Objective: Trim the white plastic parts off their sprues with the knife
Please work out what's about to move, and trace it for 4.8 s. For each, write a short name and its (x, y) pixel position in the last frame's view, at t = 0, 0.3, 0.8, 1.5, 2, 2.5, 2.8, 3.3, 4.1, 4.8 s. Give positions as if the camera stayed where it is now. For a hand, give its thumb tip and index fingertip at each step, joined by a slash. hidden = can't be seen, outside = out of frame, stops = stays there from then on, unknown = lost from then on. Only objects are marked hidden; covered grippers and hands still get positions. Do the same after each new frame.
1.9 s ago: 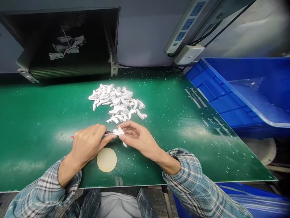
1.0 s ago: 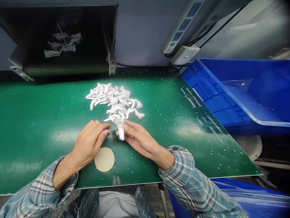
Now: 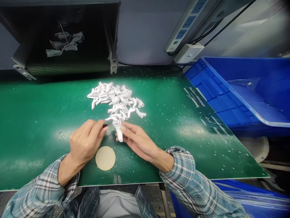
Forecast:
pink-handled craft knife: (102, 127) (102, 134) (98, 128) (95, 135) (104, 144) (102, 112) (100, 118) (103, 134) (109, 142) (100, 137)
white plastic part: (118, 130) (117, 127) (117, 130) (118, 132) (117, 134) (141, 118) (134, 129) (133, 134) (134, 138) (130, 137)
white plastic part: hidden hidden hidden hidden hidden (111, 110) (115, 116) (120, 132) (122, 139) (116, 132)
left hand: (103, 126)/(102, 123) (111, 132)/(108, 129) (103, 128)/(106, 125) (118, 142)/(106, 135) (116, 143)/(105, 149) (109, 112)/(108, 109) (113, 117)/(110, 120) (115, 134)/(112, 132) (120, 143)/(109, 148) (111, 133)/(110, 135)
right hand: (120, 127)/(115, 126) (120, 128)/(117, 121) (120, 129)/(112, 126) (121, 130)/(114, 128) (121, 134)/(114, 129) (133, 116)/(128, 117) (122, 128)/(119, 118) (123, 131)/(117, 127) (122, 137)/(115, 132) (114, 141)/(114, 131)

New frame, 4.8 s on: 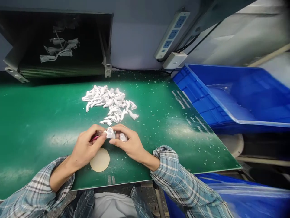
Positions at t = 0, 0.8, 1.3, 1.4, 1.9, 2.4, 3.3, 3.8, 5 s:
pink-handled craft knife: (95, 138) (87, 136) (99, 135) (103, 132) (104, 136) (93, 131) (101, 132) (90, 138) (106, 136)
white plastic part: (123, 137) (124, 132) (123, 134) (122, 136) (123, 135) (122, 136) (120, 137) (121, 138) (129, 132)
white plastic part: (110, 133) (115, 134) (115, 131) (116, 130) (116, 129) (113, 131) (111, 132) (112, 133) (125, 130)
left hand: (105, 134)/(105, 136) (109, 134)/(96, 139) (109, 136)/(103, 137) (105, 133)/(107, 132) (108, 136)/(110, 133) (101, 130)/(99, 128) (111, 140)/(102, 132) (113, 142)/(100, 140) (113, 136)/(111, 133)
right hand: (109, 141)/(108, 132) (112, 134)/(115, 133) (116, 128)/(114, 133) (118, 125)/(114, 132) (119, 125)/(115, 132) (115, 128)/(109, 133) (115, 130)/(109, 129) (115, 132)/(109, 130) (112, 132)/(114, 127)

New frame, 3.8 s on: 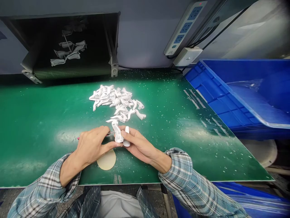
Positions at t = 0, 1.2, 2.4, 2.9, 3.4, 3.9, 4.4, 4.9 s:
pink-handled craft knife: (96, 137) (112, 135) (113, 139) (104, 135) (93, 135) (96, 136) (110, 137) (110, 135)
white plastic part: (127, 137) (135, 132) (136, 140) (132, 134) (133, 133) (134, 133) (130, 137) (130, 138)
white plastic part: (117, 132) (131, 130) (131, 138) (128, 136) (128, 134) (129, 132) hidden hidden
white plastic part: hidden (123, 128) (121, 138) (118, 135) (119, 136) (119, 135) (122, 130) (122, 131)
left hand: (119, 141)/(106, 139) (119, 136)/(117, 133) (117, 141)/(107, 147) (110, 133)/(112, 131) (115, 136)/(103, 136) (114, 137)/(105, 140) (114, 138)/(118, 133) (113, 137)/(115, 134)
right hand: (121, 131)/(115, 130) (118, 131)/(119, 126) (122, 136)/(118, 132) (116, 135)/(114, 131) (116, 136)/(119, 134) (117, 134)/(118, 131) (124, 124)/(118, 126) (123, 125)/(118, 128)

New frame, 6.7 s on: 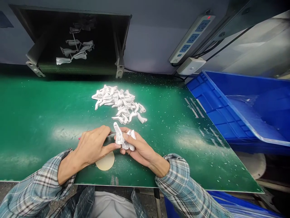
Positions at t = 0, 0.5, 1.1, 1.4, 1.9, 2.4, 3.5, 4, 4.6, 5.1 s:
pink-handled craft knife: (97, 136) (101, 141) (101, 117) (106, 135) (110, 141) (114, 141) (94, 135) (109, 135) (111, 138) (107, 130)
white plastic part: (118, 119) (118, 119) (115, 113) (125, 130) (123, 139) (123, 138) (121, 137) (122, 133) (124, 132) (121, 134)
left hand: (119, 143)/(107, 139) (114, 142)/(100, 149) (111, 117)/(108, 118) (117, 135)/(116, 133) (119, 141)/(108, 146) (118, 143)/(108, 149) (116, 136)/(103, 137) (115, 137)/(110, 136) (114, 139)/(118, 138) (108, 131)/(108, 128)
right hand: (123, 134)/(117, 132) (122, 135)/(116, 130) (128, 125)/(126, 123) (120, 133)/(116, 129) (124, 136)/(118, 133) (122, 136)/(118, 134) (120, 134)/(118, 134) (124, 129)/(117, 133) (127, 127)/(119, 132) (124, 129)/(114, 133)

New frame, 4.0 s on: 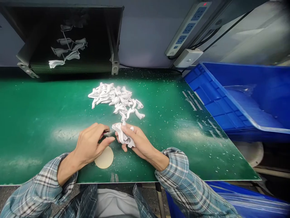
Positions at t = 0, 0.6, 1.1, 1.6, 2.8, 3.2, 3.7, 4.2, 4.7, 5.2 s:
pink-handled craft knife: (106, 134) (108, 136) (104, 129) (94, 132) (107, 137) (98, 138) (85, 104) (90, 106) (101, 134) (107, 141)
white plastic part: (119, 131) (120, 130) (118, 132) (110, 134) (114, 136) (115, 132) hidden hidden hidden hidden
white plastic part: (94, 103) (94, 103) (94, 103) (94, 103) (94, 103) (94, 103) (94, 100) (94, 105) (116, 134) (117, 138)
left hand: (112, 135)/(108, 134) (112, 137)/(116, 136) (105, 129)/(105, 127) (106, 128)/(109, 128) (118, 145)/(103, 143) (110, 138)/(99, 144) (95, 102)/(96, 99) (95, 106)/(95, 105) (113, 138)/(111, 129) (116, 142)/(106, 147)
right hand: (120, 126)/(114, 131) (123, 124)/(117, 130) (120, 127)/(112, 131) (119, 129)/(110, 131) (118, 134)/(112, 135) (119, 131)/(113, 131) (123, 125)/(123, 121) (126, 122)/(125, 125) (116, 136)/(116, 131) (119, 138)/(116, 133)

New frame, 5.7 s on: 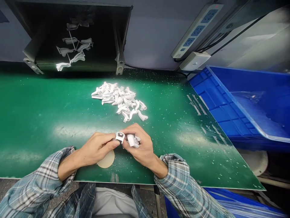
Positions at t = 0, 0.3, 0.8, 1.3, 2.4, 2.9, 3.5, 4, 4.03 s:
pink-handled craft knife: (112, 140) (102, 134) (93, 133) (94, 133) (113, 135) (96, 133) (100, 130) (109, 131) (109, 132)
white plastic part: (120, 137) (119, 135) (121, 134) (121, 134) (124, 130) (121, 131) (114, 138) (117, 131) (117, 131)
left hand: (118, 141)/(108, 149) (113, 133)/(110, 137) (114, 134)/(102, 135) (114, 135)/(103, 138) (114, 137)/(118, 134) (109, 130)/(109, 125) (108, 128)/(112, 129) (108, 129)/(106, 136) (110, 132)/(107, 136)
right hand: (121, 138)/(120, 133) (116, 140)/(116, 132) (117, 136)/(117, 133) (117, 137)/(118, 132) (125, 127)/(116, 124) (122, 128)/(117, 131) (119, 133)/(112, 136) (122, 131)/(116, 133) (121, 131)/(116, 133)

